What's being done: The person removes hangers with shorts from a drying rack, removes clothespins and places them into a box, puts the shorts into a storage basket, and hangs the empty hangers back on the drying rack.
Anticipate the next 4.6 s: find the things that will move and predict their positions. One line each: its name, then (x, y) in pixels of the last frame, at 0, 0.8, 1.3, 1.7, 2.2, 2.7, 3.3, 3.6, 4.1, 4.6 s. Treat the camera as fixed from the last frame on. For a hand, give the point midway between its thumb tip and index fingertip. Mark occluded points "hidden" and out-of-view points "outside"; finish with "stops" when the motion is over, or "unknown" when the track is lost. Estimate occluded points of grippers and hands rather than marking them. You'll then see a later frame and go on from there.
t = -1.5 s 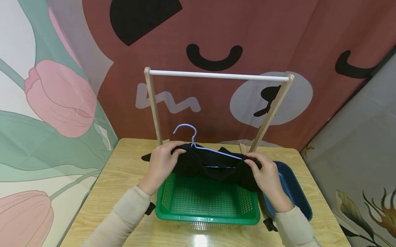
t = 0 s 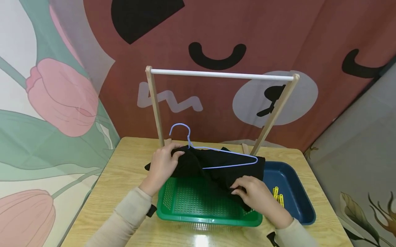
light blue wire hanger: (191, 156) (196, 157) (201, 160) (205, 163) (206, 163) (215, 164) (243, 164) (248, 164) (261, 166) (264, 166)
left hand: (185, 149) (190, 151) (195, 153) (198, 156) (198, 156) (194, 155) (190, 155) (189, 156) (186, 158) (190, 171)
right hand: (233, 192) (223, 191) (225, 164) (225, 160) (225, 161) (235, 161) (263, 159) (269, 159) (282, 160) (285, 162)

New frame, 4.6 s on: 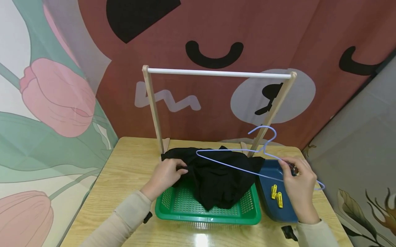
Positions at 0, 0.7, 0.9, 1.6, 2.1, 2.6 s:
left hand: (189, 170) (190, 181) (189, 179) (175, 152) (155, 126) unknown
right hand: (283, 160) (280, 163) (280, 163) (280, 165) (278, 166) unknown

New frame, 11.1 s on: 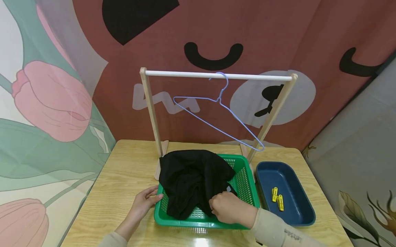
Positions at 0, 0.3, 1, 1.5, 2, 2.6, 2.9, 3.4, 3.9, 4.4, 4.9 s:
right hand: (215, 214) (212, 216) (223, 205) (244, 197) (257, 193) (257, 194) stops

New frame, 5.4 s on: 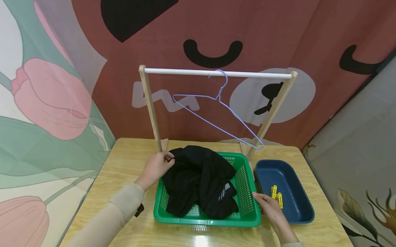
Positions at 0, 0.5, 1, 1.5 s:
left hand: (175, 160) (195, 178) (208, 201) unknown

